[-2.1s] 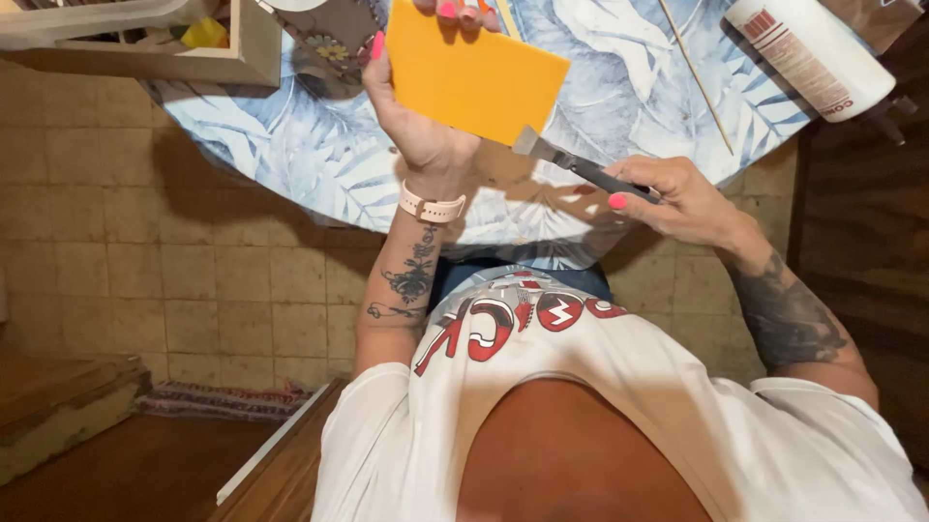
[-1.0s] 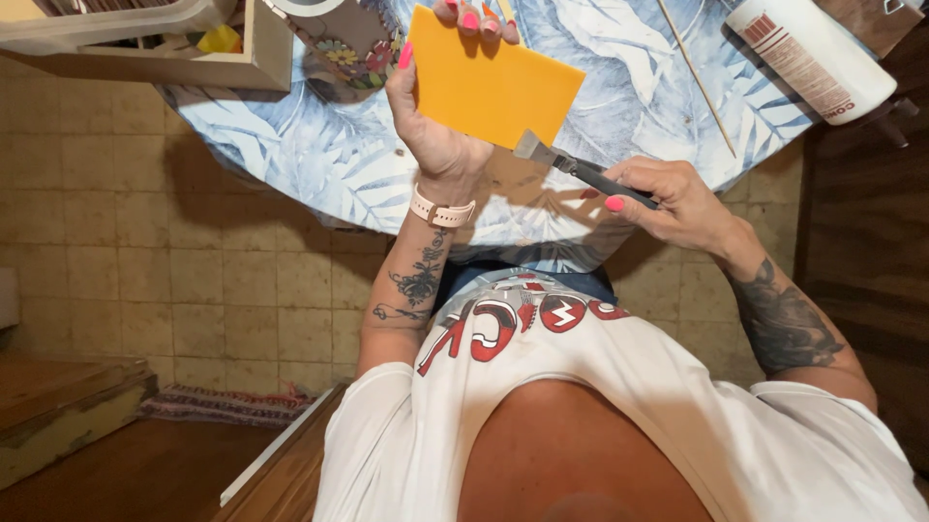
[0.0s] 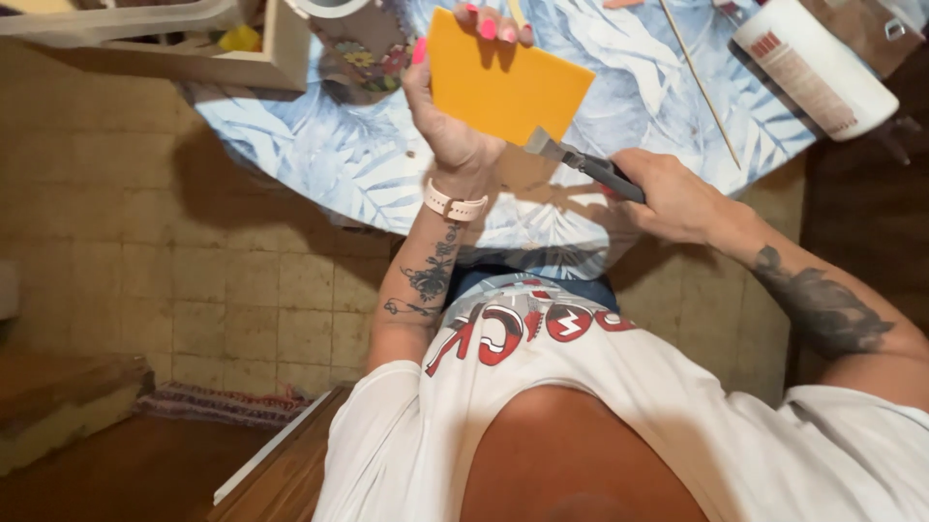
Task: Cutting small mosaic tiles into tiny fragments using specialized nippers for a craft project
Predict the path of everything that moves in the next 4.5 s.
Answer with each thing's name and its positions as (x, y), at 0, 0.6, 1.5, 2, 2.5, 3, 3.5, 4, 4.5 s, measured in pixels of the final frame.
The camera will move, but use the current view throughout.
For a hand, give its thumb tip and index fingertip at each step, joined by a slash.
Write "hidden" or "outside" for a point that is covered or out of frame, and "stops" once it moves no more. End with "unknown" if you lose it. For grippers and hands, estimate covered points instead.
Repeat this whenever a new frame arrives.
yellow tile: (507, 84) (505, 79) (514, 77) (519, 78) (519, 79) (510, 47) (526, 98) (454, 204) (455, 155)
black-handled tile nippers: (585, 164) (588, 158) (592, 160) (592, 161) (591, 161) (615, 168) (601, 199) (587, 173) (618, 113)
left hand: (421, 47)/(467, 29) (420, 46)/(468, 26) (427, 38)/(480, 26) (421, 41)/(484, 29) (423, 38)/(484, 26) (459, 22)/(475, 6) (515, 94)/(499, 60) (480, 185)/(461, 182) (443, 137)/(438, 150)
right hand: (637, 203)/(618, 198) (630, 196)/(618, 187) (631, 196)/(620, 189) (634, 201)/(625, 191) (632, 197)/(626, 193) (641, 192)/(627, 189) (624, 205)/(574, 206) (607, 187)/(601, 224) (649, 153)/(624, 153)

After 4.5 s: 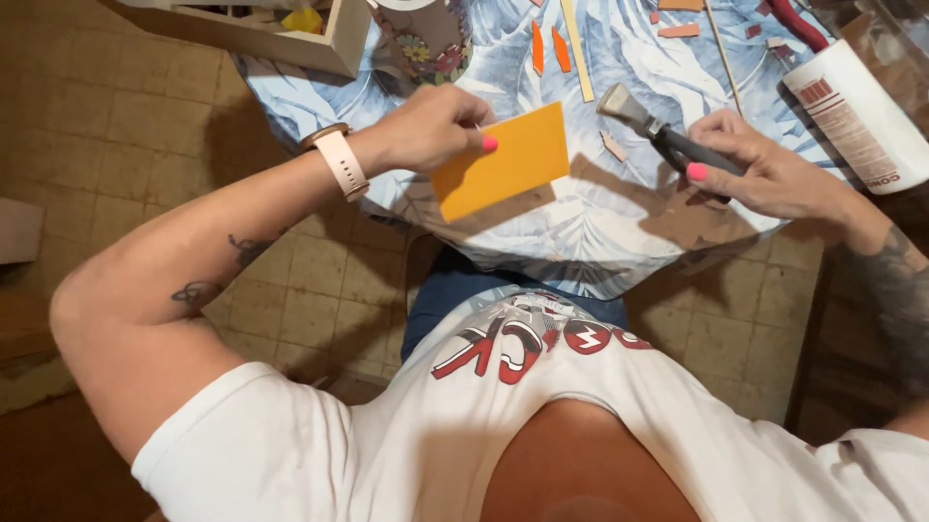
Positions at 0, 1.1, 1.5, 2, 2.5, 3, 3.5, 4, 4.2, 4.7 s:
yellow tile: (502, 160) (496, 168) (498, 170) (490, 120) (482, 125) (482, 124) (482, 123) (491, 129) (492, 130) (509, 119)
black-handled tile nippers: (668, 139) (617, 158) (616, 159) (601, 164) (594, 164) (593, 160) (590, 162) (600, 161) (601, 163) (609, 169)
left hand: (494, 140)/(487, 152) (511, 132)/(509, 138) (512, 132)/(515, 139) (437, 110)/(493, 35) (412, 107)/(474, 66) (414, 103)/(485, 71) (441, 103)/(496, 61) (447, 101)/(501, 85) (444, 103)/(503, 83) (468, 90)/(524, 61)
right hand: (694, 182)/(668, 179) (646, 188)/(662, 184) (643, 192)/(660, 191) (618, 205)/(643, 210) (607, 204)/(624, 202) (607, 199)/(615, 194) (603, 194)/(623, 189) (632, 205)/(620, 194) (631, 202)/(623, 195) (624, 213)/(616, 190)

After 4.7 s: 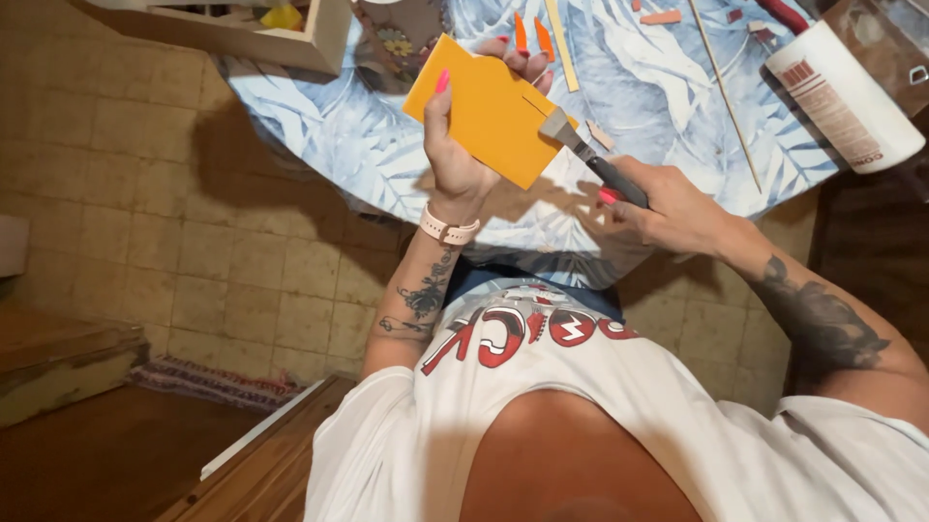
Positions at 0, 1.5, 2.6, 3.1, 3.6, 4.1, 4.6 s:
yellow tile: (489, 112) (535, 171) (510, 135) (517, 157) (518, 156) (527, 148) (532, 134)
black-handled tile nippers: (594, 160) (587, 226) (585, 200) (583, 201) (582, 200) (584, 195) (593, 168)
left hand: (447, 83)/(502, 53) (520, 114)/(581, 133) (464, 82)/(536, 90) (479, 107)/(556, 123) (486, 106)/(556, 116) (500, 90)/(569, 103) (510, 66)/(579, 87)
right hand: (610, 203)/(602, 180) (590, 264)/(587, 214) (599, 241)/(598, 233) (590, 236)/(599, 234) (592, 238)/(595, 235) (590, 226)/(604, 229) (599, 202)/(580, 181)

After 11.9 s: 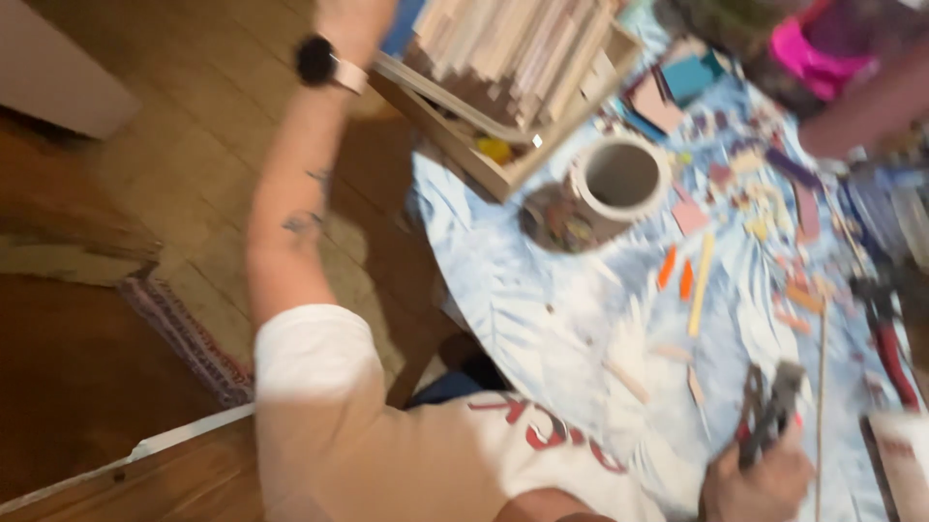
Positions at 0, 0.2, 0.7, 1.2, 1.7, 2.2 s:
black-handled tile nippers: (771, 413) (767, 404) (769, 408) (776, 406) (784, 418) (790, 415)
right hand: (744, 436)/(801, 416) (741, 425)/(792, 410) (739, 426)/(795, 417) (751, 430)/(803, 420) (768, 440)/(808, 428) (782, 439)/(814, 426)

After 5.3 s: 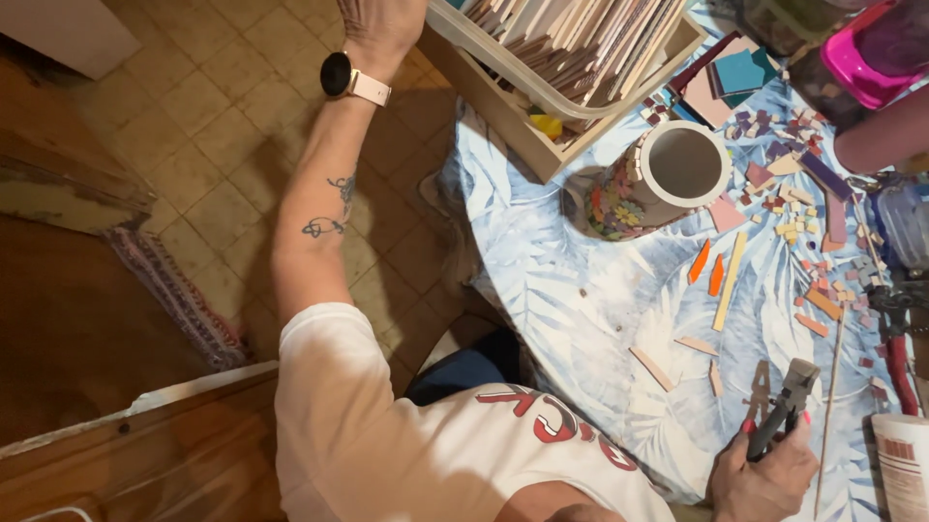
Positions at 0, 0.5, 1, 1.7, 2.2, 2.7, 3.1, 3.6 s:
black-handled tile nippers: (782, 409) (796, 392) (898, 447) outside (903, 442) (918, 484) stops
long yellow tile strip with tan back: (652, 367) (652, 367) (652, 367) (652, 367) (652, 367) (652, 367) (651, 360) (644, 342)
right hand: (747, 432)/(808, 415) (754, 409)/(807, 394) (807, 447)/(865, 458) (926, 465)/outside (839, 445)/(887, 461) (790, 378)/(794, 379) (691, 386)/(693, 389) (709, 365)/(721, 362)

